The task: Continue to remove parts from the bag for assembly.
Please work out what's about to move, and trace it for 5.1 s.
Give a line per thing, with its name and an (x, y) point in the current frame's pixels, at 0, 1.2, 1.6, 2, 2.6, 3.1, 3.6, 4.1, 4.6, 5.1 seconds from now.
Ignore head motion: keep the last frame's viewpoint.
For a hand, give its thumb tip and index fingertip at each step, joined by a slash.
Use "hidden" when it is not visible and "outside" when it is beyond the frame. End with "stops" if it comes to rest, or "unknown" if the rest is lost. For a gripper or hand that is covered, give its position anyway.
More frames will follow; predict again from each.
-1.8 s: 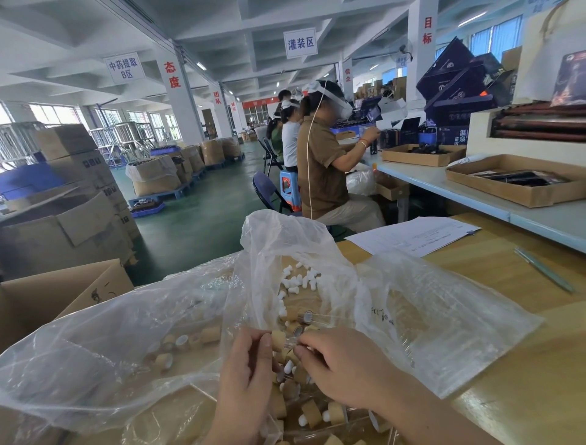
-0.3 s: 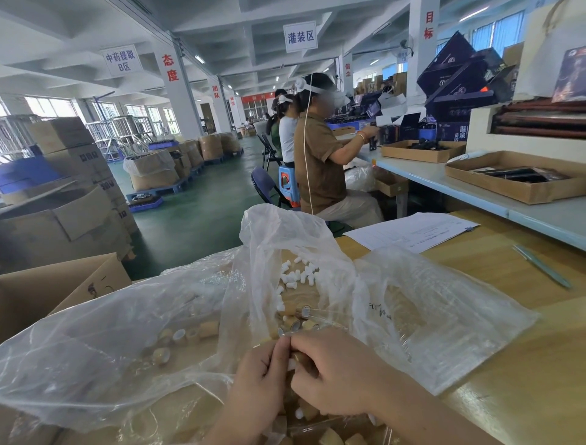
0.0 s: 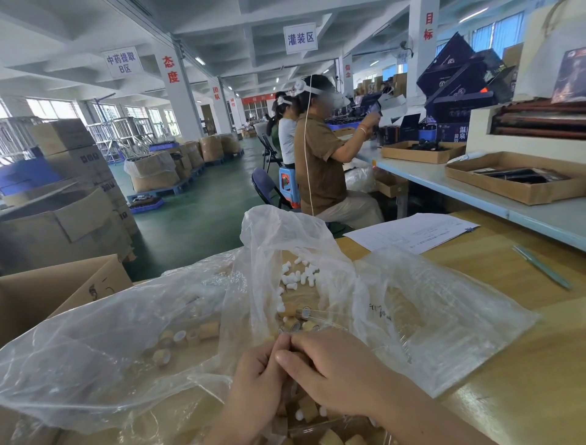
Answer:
dropper with tan collar: (292, 351) (289, 338) (291, 340) (287, 339) hidden hidden hidden hidden hidden hidden
large clear plastic bag with black marking: (128, 349) (128, 349) (128, 349) (128, 349) (128, 349) (129, 349) (140, 349) (141, 353) (139, 355) (132, 356)
left hand: (286, 334)/(297, 373) (286, 339)/(305, 361) (290, 341)/(298, 373) (286, 340)/(293, 371) (266, 330)/(254, 366) (203, 365)/(195, 389) (173, 368)/(176, 370) (189, 357)/(168, 340) (164, 342)/(160, 338) (160, 334)/(169, 336)
right hand: (279, 355)/(298, 362) (285, 336)/(293, 340) (292, 334)/(299, 343) (287, 334)/(297, 350) (439, 296)/(441, 293) (406, 301)/(406, 292) (390, 295)/(389, 289) (382, 326)/(387, 328) (380, 338)/(391, 338) (375, 339)/(398, 347)

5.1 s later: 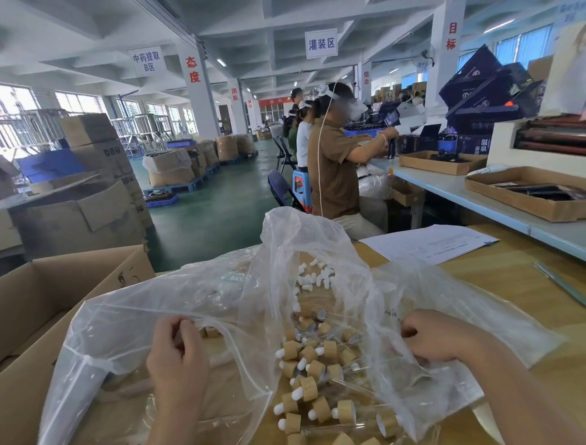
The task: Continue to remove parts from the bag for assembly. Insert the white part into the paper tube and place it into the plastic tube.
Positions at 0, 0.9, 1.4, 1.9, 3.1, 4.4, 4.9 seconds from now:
tan tube collar: hidden (310, 368) (297, 361) (286, 355) (299, 371) hidden hidden
clear pipette tube: hidden hidden (292, 309) (298, 312) (330, 321) (333, 328) (311, 314)
white rubber bulb: hidden hidden hidden hidden hidden (343, 304) (318, 283)
left hand: (186, 323)/(195, 325) (348, 357)/(338, 329) (301, 333)/(303, 344) (305, 338)/(301, 334) (326, 353)/(324, 345) (320, 355)/(335, 364) (309, 334)/(323, 343)
right hand: (391, 345)/(415, 354) (381, 276)/(379, 302) (291, 273)/(293, 292) (308, 289)/(310, 285) (337, 286)/(333, 293) (343, 288)/(337, 308) (311, 308)/(305, 313)

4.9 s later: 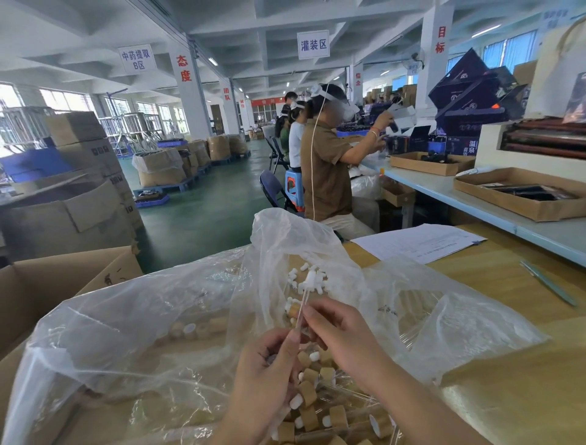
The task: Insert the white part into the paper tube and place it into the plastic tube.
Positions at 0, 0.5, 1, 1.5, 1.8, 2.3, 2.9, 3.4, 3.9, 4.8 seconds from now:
tan tube collar: hidden (242, 337) (245, 329) (252, 314) (263, 325) (285, 347) (275, 341) (288, 342) hidden hidden
clear pipette tube: (301, 314) (301, 338) (280, 344) (285, 325) (276, 338) hidden hidden hidden hidden hidden
white rubber bulb: (309, 283) (301, 293) (255, 330) (264, 313) (261, 328) hidden hidden hidden hidden hidden
left hand: (299, 333)/(313, 343) (240, 318)/(251, 308) (230, 312)/(258, 305) (245, 311)/(260, 318) (244, 313)/(266, 320) (274, 328)/(291, 336) (261, 323)/(268, 305) (273, 324)/(278, 363) (279, 324)/(286, 369) (168, 328)/(168, 364)
right hand: (301, 308)/(295, 313) (293, 329)/(295, 345) (275, 345)/(282, 360) (286, 333)/(294, 348) (284, 341)/(296, 359) (282, 356)/(299, 371) (266, 358)/(259, 326) (277, 346)/(280, 346) (281, 345)/(288, 355) (387, 290)/(389, 306)

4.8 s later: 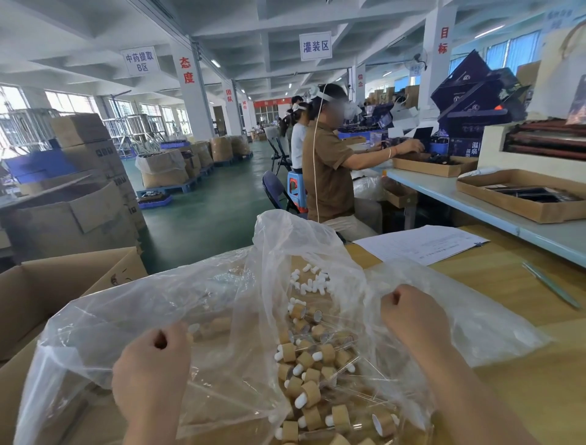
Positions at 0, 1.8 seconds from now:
large clear plastic bag with black marking: (146, 341) (163, 342)
left hand: (173, 328)/(173, 364) (152, 355)/(148, 363)
right hand: (390, 292)/(392, 308) (398, 296)/(400, 291)

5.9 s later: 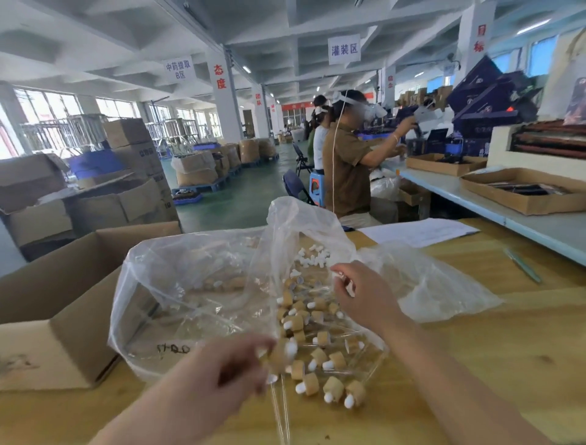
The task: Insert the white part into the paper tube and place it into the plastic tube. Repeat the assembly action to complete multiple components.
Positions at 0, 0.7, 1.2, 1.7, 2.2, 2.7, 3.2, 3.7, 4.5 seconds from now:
clear pipette tube: hidden (332, 307) (333, 303) (333, 300) (334, 297) (317, 285) stops
white rubber bulb: (339, 274) (302, 270) (292, 278) (289, 281) (297, 286) stops
left hand: (272, 343)/(286, 316) (308, 287)/(305, 257) (295, 280)/(298, 272) (288, 284)/(291, 273) (296, 290)/(300, 276) (297, 291)/(298, 280) (288, 291)/(295, 275) (292, 294)/(299, 278) (290, 293)/(300, 279)
right hand: (334, 275)/(330, 266) (303, 261)/(302, 267) (308, 272)/(296, 285) (322, 274)/(305, 282) (320, 270)/(315, 279) (327, 267)/(333, 282) (337, 285)/(329, 273) (343, 277)/(336, 269) (335, 282)/(326, 280)

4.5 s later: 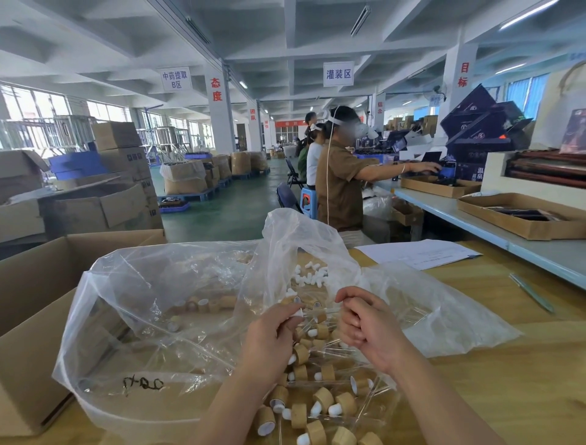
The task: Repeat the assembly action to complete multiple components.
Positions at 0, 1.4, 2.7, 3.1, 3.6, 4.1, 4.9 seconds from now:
clear pipette tube: (325, 309) (332, 300) (324, 314) (320, 320) (331, 304) (356, 285) (336, 294)
white rubber bulb: (298, 313) (303, 301) (294, 320) (295, 326) (301, 309) (332, 275) (308, 289)
tan tube collar: hidden hidden hidden hidden hidden (309, 270) (285, 292)
large clear plastic bag with black marking: (163, 330) (163, 330) (170, 327) (167, 327) (179, 312) (170, 321) (170, 321)
left hand: (291, 316)/(303, 300) (259, 308)/(266, 296) (216, 300)/(218, 299) (225, 307)/(224, 302) (222, 327)/(214, 318) (326, 262)/(318, 278) (297, 293)/(298, 283)
right hand: (342, 306)/(334, 303) (347, 296)/(340, 293) (341, 306)/(326, 305) (339, 310)/(323, 309) (348, 301)/(332, 297) (378, 290)/(366, 280) (353, 291)/(342, 287)

